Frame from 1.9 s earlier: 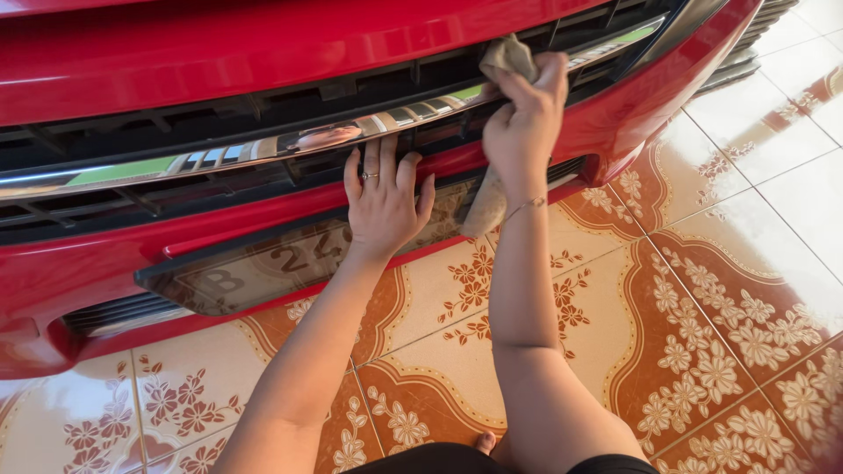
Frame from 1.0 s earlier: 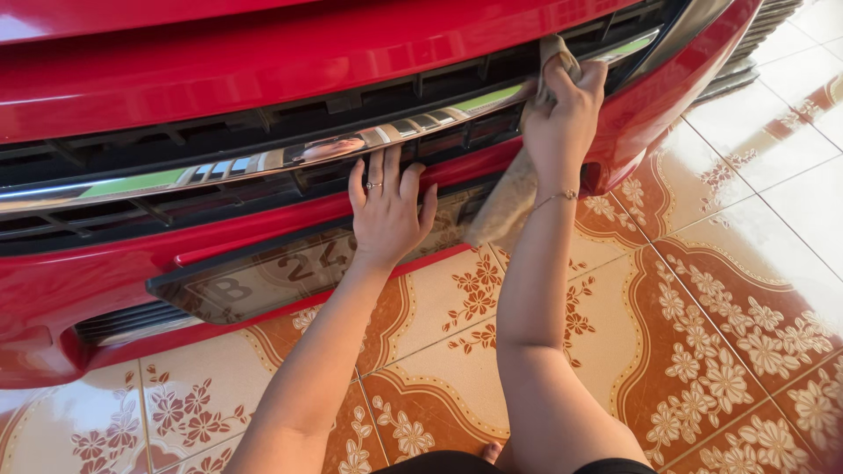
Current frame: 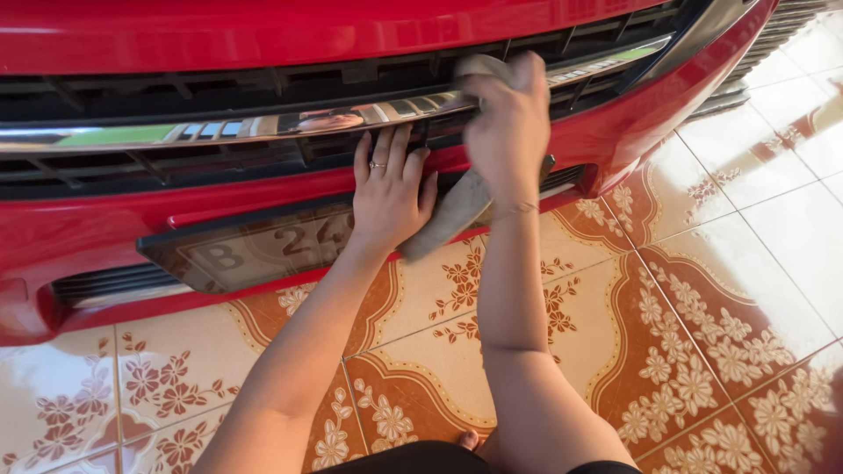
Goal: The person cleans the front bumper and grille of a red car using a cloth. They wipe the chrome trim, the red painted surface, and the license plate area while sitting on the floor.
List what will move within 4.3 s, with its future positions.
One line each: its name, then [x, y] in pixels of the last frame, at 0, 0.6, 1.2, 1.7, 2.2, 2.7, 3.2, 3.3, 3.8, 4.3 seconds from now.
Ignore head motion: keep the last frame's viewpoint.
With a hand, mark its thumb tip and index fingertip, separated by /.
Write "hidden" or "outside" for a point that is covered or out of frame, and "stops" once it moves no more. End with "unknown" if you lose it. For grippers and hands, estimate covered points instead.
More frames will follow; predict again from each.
beige cleaning cloth: [485, 76] [473, 100] [405, 83] [395, 66] [412, 151] [622, 123] [617, 124] [616, 126] [575, 134] [447, 151]
left hand: [432, 173]/[420, 147] [432, 177]/[423, 151] [434, 185]/[422, 138] [430, 199]/[423, 162] [412, 210]/[407, 190] [477, 175]/[480, 163] [486, 175]/[476, 167] [486, 175]/[475, 167] [482, 174]/[472, 168] [447, 190]/[444, 174]
right hand: [481, 109]/[460, 84] [493, 124]/[472, 92] [411, 114]/[390, 89] [406, 105]/[399, 84] [415, 181]/[411, 171] [635, 124]/[645, 91] [629, 132]/[646, 92] [634, 130]/[643, 94] [579, 137]/[570, 120] [472, 171]/[459, 150]

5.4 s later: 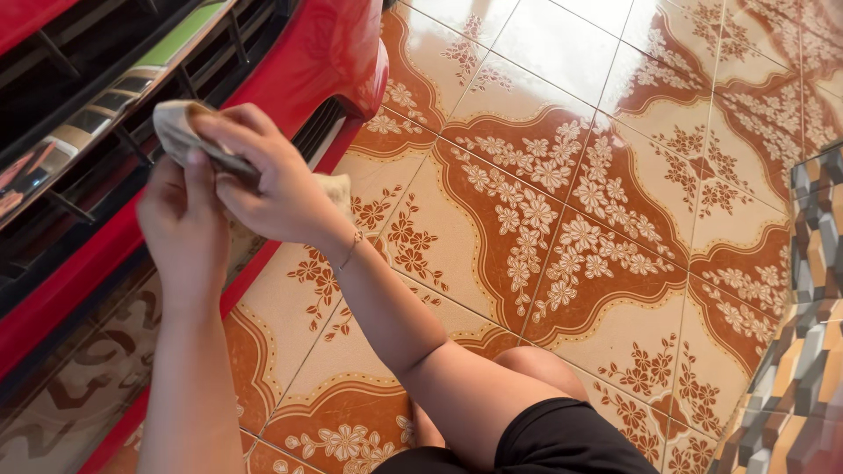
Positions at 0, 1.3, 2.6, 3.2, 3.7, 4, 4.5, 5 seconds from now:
beige cleaning cloth: [204, 142] [299, 45] [153, 241] [58, 288] [215, 235] [163, 391] [225, 297] [220, 325]
left hand: [195, 151]/[207, 147] [239, 98]/[243, 59] outside outside outside outside outside [200, 403]/[166, 377]
right hand: [222, 175]/[204, 123] [310, 82]/[293, 52] [121, 328]/[112, 319] [14, 372]/outside [123, 388]/[111, 370] [136, 446]/[125, 425] [216, 292]/[216, 274] [224, 304]/[221, 296]

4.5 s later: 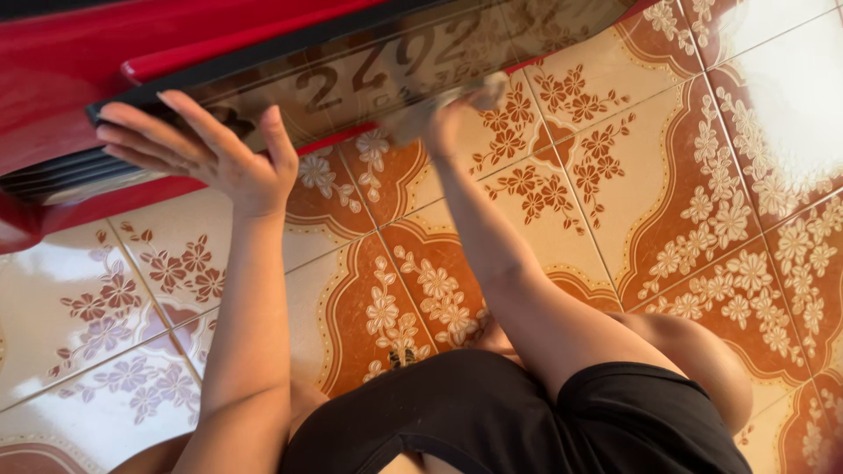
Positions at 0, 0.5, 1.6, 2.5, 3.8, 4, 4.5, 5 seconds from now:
beige cleaning cloth: [441, 108] [412, 127] [592, 72] [616, 24] [622, 30] [577, 75] [623, 20] [510, 93]
left hand: [264, 120]/[167, 102] [428, 174]/[429, 134] [441, 157]/[444, 121] [582, 95]/[620, 54] [602, 2]/outside [603, 3]/outside stops
right hand: [443, 98]/[448, 83] [429, 113]/[428, 104] [587, 45]/[591, 34] outside outside outside/[587, 8] outside [560, 16]/[540, 29]

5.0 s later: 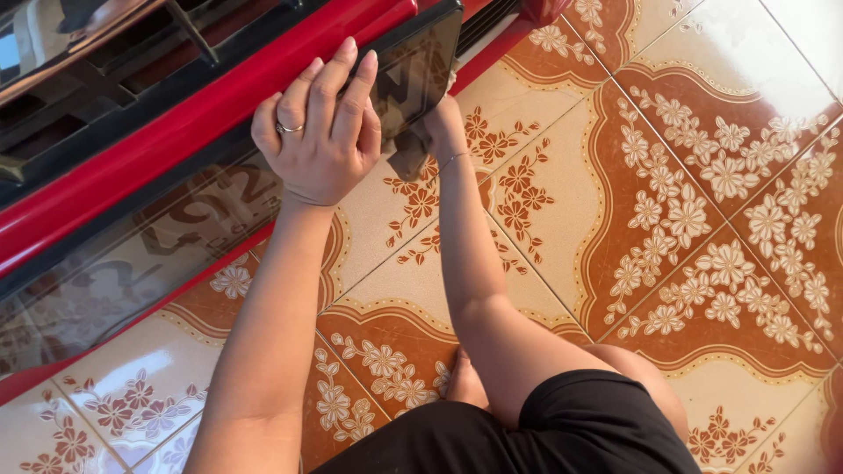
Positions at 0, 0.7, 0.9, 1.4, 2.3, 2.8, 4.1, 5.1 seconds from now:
beige cleaning cloth: [411, 147] [475, 74] [502, 54] [402, 129] [208, 275] [143, 282] [43, 373] [55, 339]
left hand: [350, 94]/[362, 52] [350, 98]/[361, 56] [349, 97]/[361, 59] [345, 97]/[355, 54] [168, 291]/[159, 283] [146, 301]/[185, 284] [21, 386]/[39, 381] [17, 369]/outside
right hand: [426, 71]/[417, 86] [483, 53]/[479, 62] [528, 14]/[519, 16] [368, 121]/[380, 98] [213, 278]/[206, 249] [144, 311]/[135, 277] [91, 368]/[58, 351] [131, 342]/[122, 321]

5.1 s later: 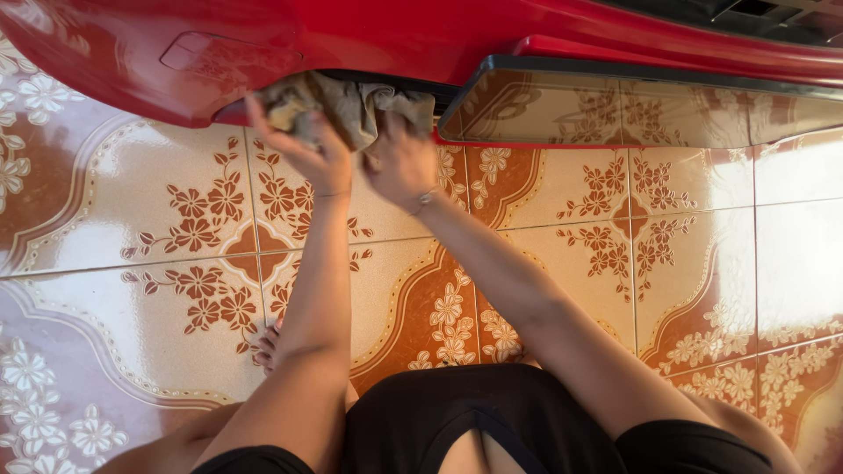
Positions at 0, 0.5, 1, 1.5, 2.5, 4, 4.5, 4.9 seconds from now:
beige cleaning cloth: [342, 108] [391, 123] [416, 110] [360, 95] outside outside outside outside
left hand: [318, 111]/[256, 95] [401, 139]/[372, 126] [444, 140]/[439, 111] [389, 104]/[368, 77] [513, 13]/outside [600, 29]/outside [679, 7]/outside outside
right hand: [374, 157]/[376, 134] [410, 187]/[421, 134] [414, 170]/[440, 116] [383, 178]/[405, 127] [473, 74]/outside [582, 17]/outside outside outside

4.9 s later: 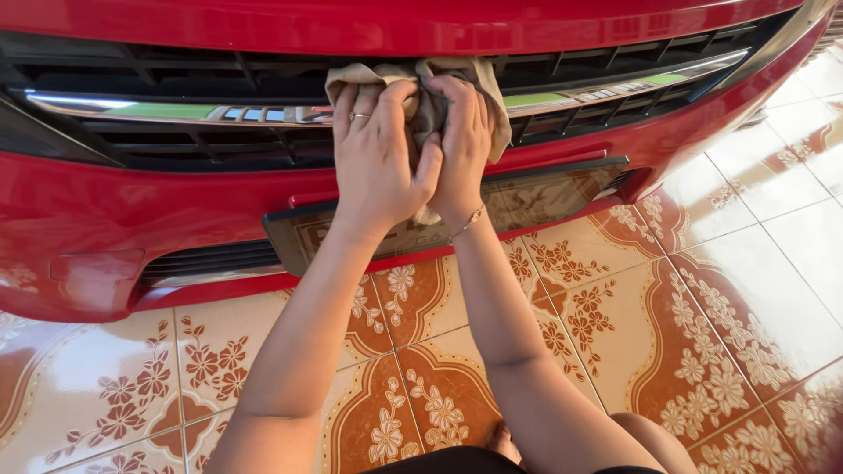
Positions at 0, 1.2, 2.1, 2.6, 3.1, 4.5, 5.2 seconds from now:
beige cleaning cloth: [419, 105] [321, 30] [108, 41] [344, 110] [283, 105] [671, 77] [573, 114]
left hand: [434, 141]/[409, 86] [279, 53]/[242, 32] [66, 73]/outside [301, 176]/[245, 122] [280, 142]/[223, 87] [624, 144]/[655, 78] [536, 176]/[558, 125]
right hand: [425, 117]/[435, 81] [310, 81]/outside [153, 126]/[106, 69] [351, 143]/[397, 65] [330, 158]/[366, 99] [668, 67]/[700, 48] [566, 129]/[569, 125]

